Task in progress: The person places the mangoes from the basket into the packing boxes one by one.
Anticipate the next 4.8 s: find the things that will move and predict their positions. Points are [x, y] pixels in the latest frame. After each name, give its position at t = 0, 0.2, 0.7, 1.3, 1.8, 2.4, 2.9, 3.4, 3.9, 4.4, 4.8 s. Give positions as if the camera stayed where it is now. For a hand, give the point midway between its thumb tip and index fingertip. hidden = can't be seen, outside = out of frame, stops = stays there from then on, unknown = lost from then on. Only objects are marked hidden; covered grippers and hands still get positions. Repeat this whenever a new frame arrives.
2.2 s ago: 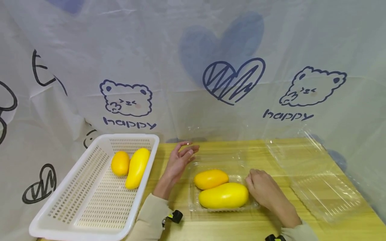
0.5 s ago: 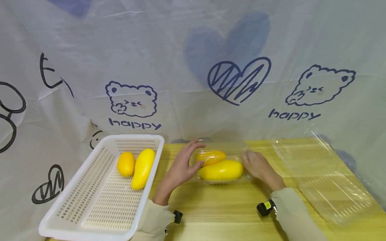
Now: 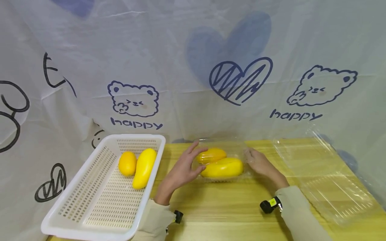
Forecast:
left hand: [205, 156] [205, 159] [204, 163] [203, 165] [209, 163] [233, 182] [238, 180] [242, 174] stops
right hand: [240, 150] [243, 155] [246, 161] [245, 166] [246, 170] stops

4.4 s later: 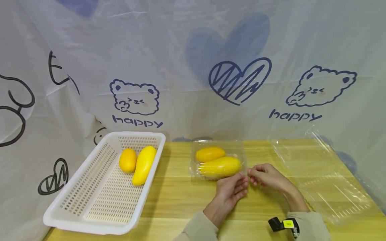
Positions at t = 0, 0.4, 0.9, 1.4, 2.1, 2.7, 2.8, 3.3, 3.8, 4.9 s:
left hand: [241, 172] [242, 172] [241, 172] [242, 171] [243, 180] [216, 169] [212, 166] [196, 157] [190, 158] [190, 161]
right hand: [244, 171] [244, 171] [243, 172] [244, 171] [244, 169] [245, 169] [245, 169] [245, 169] [245, 169] [248, 164]

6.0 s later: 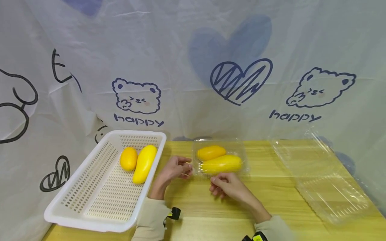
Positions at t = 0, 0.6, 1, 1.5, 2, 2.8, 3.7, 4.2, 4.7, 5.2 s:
right hand: [209, 178] [200, 174] [198, 171] [195, 168] [194, 169] [194, 169] [212, 183] [244, 168] [276, 160] [304, 153]

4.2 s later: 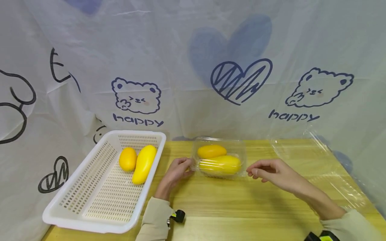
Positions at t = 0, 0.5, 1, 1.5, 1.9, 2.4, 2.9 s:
right hand: [245, 168] [276, 159] [303, 152] [325, 150] [336, 154] unknown

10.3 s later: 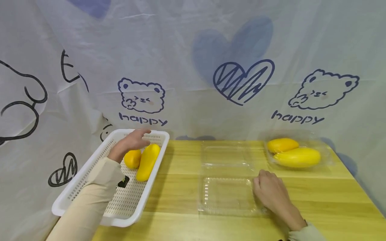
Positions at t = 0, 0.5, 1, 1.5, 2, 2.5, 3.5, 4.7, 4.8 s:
large yellow mango: [148, 163] [148, 163] [150, 161] [148, 163] [147, 155] [147, 142] [176, 135] [196, 148] [197, 149]
left hand: [152, 136] [153, 146] [155, 152] [155, 154] [152, 146] [151, 130] [175, 118] [188, 133] [189, 133]

